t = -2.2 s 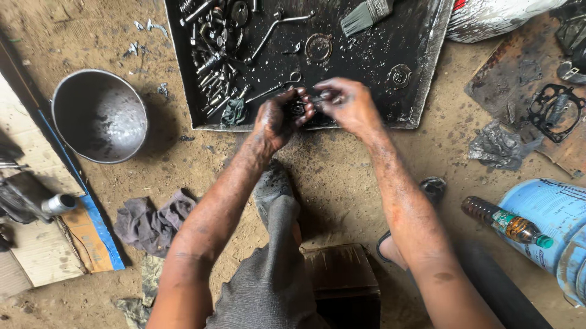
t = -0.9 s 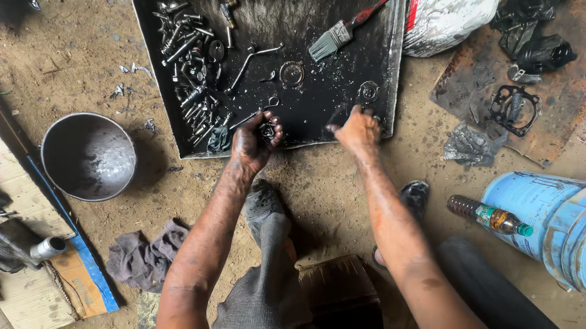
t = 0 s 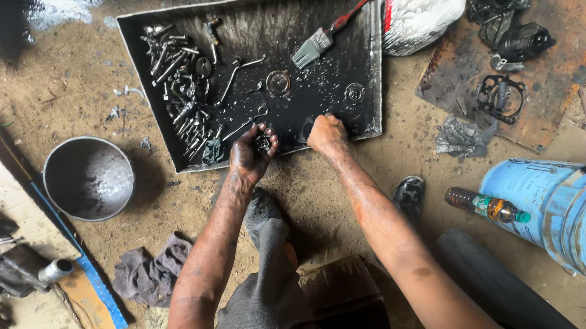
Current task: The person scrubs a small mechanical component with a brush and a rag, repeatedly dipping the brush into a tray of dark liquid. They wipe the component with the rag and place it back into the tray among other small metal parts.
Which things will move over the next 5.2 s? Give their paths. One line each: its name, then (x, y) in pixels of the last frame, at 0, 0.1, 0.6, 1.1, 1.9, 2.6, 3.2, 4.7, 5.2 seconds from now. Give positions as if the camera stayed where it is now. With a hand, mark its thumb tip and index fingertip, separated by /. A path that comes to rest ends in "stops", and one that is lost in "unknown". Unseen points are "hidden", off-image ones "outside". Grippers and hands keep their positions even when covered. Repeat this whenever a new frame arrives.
handful of small oily nuts and washers: (263, 143) (261, 142) (273, 130) (261, 136) (267, 144) (252, 140) (257, 143) hidden (275, 145)
round metal gear with center hole: (353, 92) (353, 92) (353, 92) (350, 92) (305, 118) (287, 132) (266, 127) (277, 122) (279, 127)
left hand: (253, 126)/(262, 129) (252, 125)/(261, 126) (264, 115)/(275, 114) (251, 123)/(262, 123) (262, 128)/(268, 127) (242, 122)/(255, 121) (245, 125)/(255, 119) (257, 123)/(269, 119) (264, 127)/(278, 126)
right hand: (317, 139)/(320, 130) (320, 139)/(322, 134) (292, 112)/(294, 102) (341, 109)/(357, 91) (296, 120)/(296, 117) (287, 129)/(284, 122) (351, 105)/(348, 91) (264, 147)/(258, 137) (332, 140)/(340, 131)

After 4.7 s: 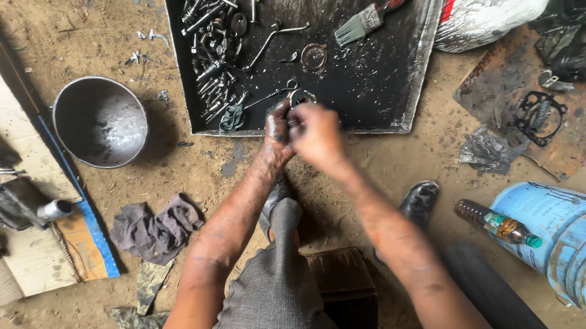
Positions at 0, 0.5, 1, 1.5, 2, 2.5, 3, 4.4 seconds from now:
handful of small oily nuts and washers: hidden (302, 127) (381, 206) (329, 163) (276, 133) (274, 131) (299, 122) (281, 130)
round metal gear with center hole: (303, 101) (307, 108) (392, 198) (338, 153) (281, 115) (280, 115) (308, 107) (288, 112)
left hand: (286, 99)/(299, 96) (295, 105)/(310, 107) (382, 188)/(396, 189) (319, 132)/(340, 146) (266, 110)/(276, 107) (266, 110)/(274, 107) (294, 97)/(306, 97) (272, 109)/(284, 105)
right hand: (294, 128)/(290, 116) (360, 132)/(370, 124) (429, 236)/(442, 236) (396, 152)/(398, 154) (337, 124)/(347, 116) (340, 122)/(337, 116) (334, 105)/(320, 105) (307, 131)/(309, 125)

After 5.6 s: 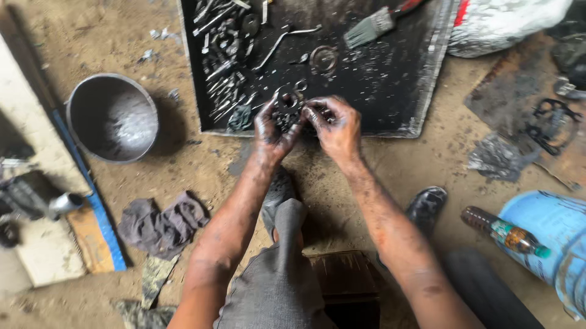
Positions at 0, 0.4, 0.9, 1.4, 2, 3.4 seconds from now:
handful of small oily nuts and washers: (285, 120) (270, 121) (266, 119) (275, 117) (281, 119) (276, 117)
round metal gear with center hole: (288, 100) (272, 101) (265, 98) (276, 96) stops
left hand: (274, 98)/(282, 97) (260, 99)/(269, 97) (253, 97)/(264, 95) (266, 92)/(275, 94) (272, 95)/(287, 90) (266, 91)/(275, 90)
right hand: (309, 113)/(311, 106) (307, 126)/(334, 113) (319, 117)/(318, 119) (351, 106)/(349, 99) (342, 108)/(340, 100) (324, 116)/(326, 107)

